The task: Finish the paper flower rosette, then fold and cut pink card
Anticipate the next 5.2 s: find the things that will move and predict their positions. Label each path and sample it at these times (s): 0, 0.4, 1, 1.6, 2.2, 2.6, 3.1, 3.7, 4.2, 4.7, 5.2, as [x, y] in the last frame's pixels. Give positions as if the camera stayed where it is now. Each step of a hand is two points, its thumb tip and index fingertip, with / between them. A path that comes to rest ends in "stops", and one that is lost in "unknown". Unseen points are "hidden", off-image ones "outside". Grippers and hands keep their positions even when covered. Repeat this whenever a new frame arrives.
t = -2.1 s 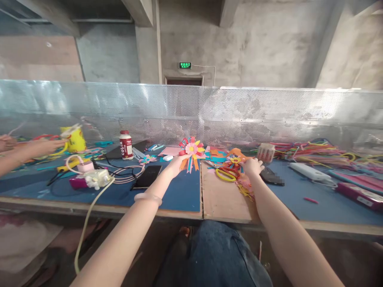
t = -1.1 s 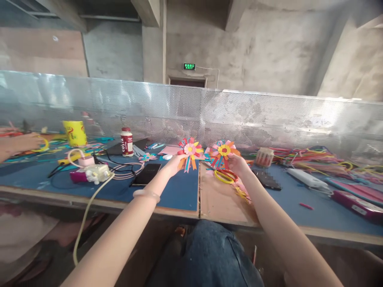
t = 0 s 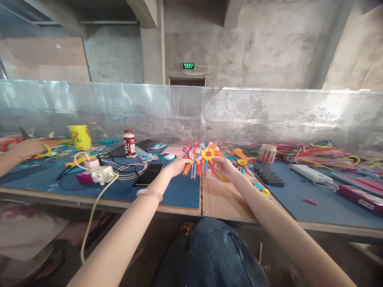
paper rosette with pink flower center: [193, 154] [179, 148] [178, 148] [190, 153] [192, 156] [191, 154] [191, 153] [190, 154] [189, 152] [191, 160] [191, 159]
paper rosette with yellow flower center: [208, 154] [230, 146] [224, 151] [211, 158] [215, 156] [214, 155] [215, 154] [215, 155] [216, 153] [213, 159] [215, 157]
left hand: [195, 163]/[198, 155] [181, 152]/[184, 145] [182, 150]/[185, 142] [191, 156]/[194, 154] [192, 158]/[194, 157] [190, 160]/[193, 156] [189, 159]/[192, 153] [187, 158]/[192, 155] [179, 145]/[190, 148] [183, 149]/[190, 152] [184, 152]/[189, 153]
right hand: [213, 160]/[213, 156] [233, 154]/[235, 150] [228, 154]/[227, 152] [215, 160]/[215, 158] [215, 162]/[216, 156] [215, 162]/[217, 156] [215, 161]/[218, 155] [215, 160]/[218, 155] [217, 160]/[220, 155] [217, 158]/[219, 157] [219, 157]/[220, 155]

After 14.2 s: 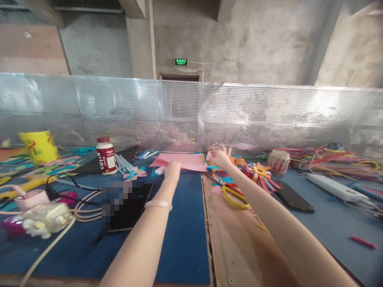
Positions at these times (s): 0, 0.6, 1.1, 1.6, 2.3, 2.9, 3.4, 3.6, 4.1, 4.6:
pink card sheet: [181, 161] [186, 146] [189, 137] [199, 135] [169, 156] [184, 150] [181, 158] stops
left hand: [176, 167]/[179, 168] [183, 161]/[185, 157] [186, 173]/[187, 169] [184, 173]/[184, 170] [184, 174]/[184, 169] [182, 173]/[179, 163] [182, 173]/[179, 170] [182, 173]/[179, 170] [182, 172]/[180, 164] [182, 172]/[176, 167]
right hand: [211, 157]/[209, 154] [208, 153]/[208, 153] [206, 156]/[202, 152] [212, 160]/[208, 145] [197, 171]/[188, 167] [207, 162]/[200, 152] [201, 171]/[196, 165] [201, 171]/[199, 170] [201, 171]/[199, 168] [202, 172]/[200, 163]

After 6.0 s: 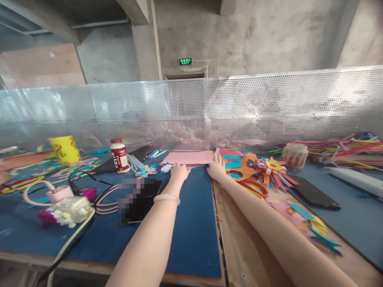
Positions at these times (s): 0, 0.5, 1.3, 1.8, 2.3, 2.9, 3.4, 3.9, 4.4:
pink card sheet: [188, 157] [187, 155] [205, 160] stops
pink card sheet: hidden [198, 166] [199, 149] [215, 139] [200, 154] [199, 151] [182, 151] stops
left hand: [190, 169]/[184, 167] [195, 170]/[191, 166] [179, 156]/[176, 152] unknown
right hand: [210, 168]/[210, 165] [209, 167]/[204, 160] [217, 144]/[214, 146] [227, 148]/[225, 143] [216, 157]/[214, 154] [217, 152]/[215, 151] [229, 154]/[228, 154] [228, 155]/[227, 157] [220, 162]/[221, 163]

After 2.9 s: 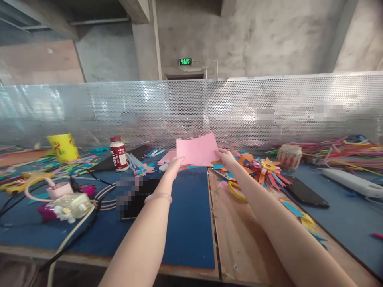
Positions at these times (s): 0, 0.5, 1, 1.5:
pink card sheet: [197, 151] [180, 150] stops
left hand: [186, 155]/[186, 154] [172, 159]/[170, 155] stops
right hand: [215, 152]/[213, 151] [226, 154]/[225, 154] [225, 156]/[225, 157] [217, 161]/[219, 162]

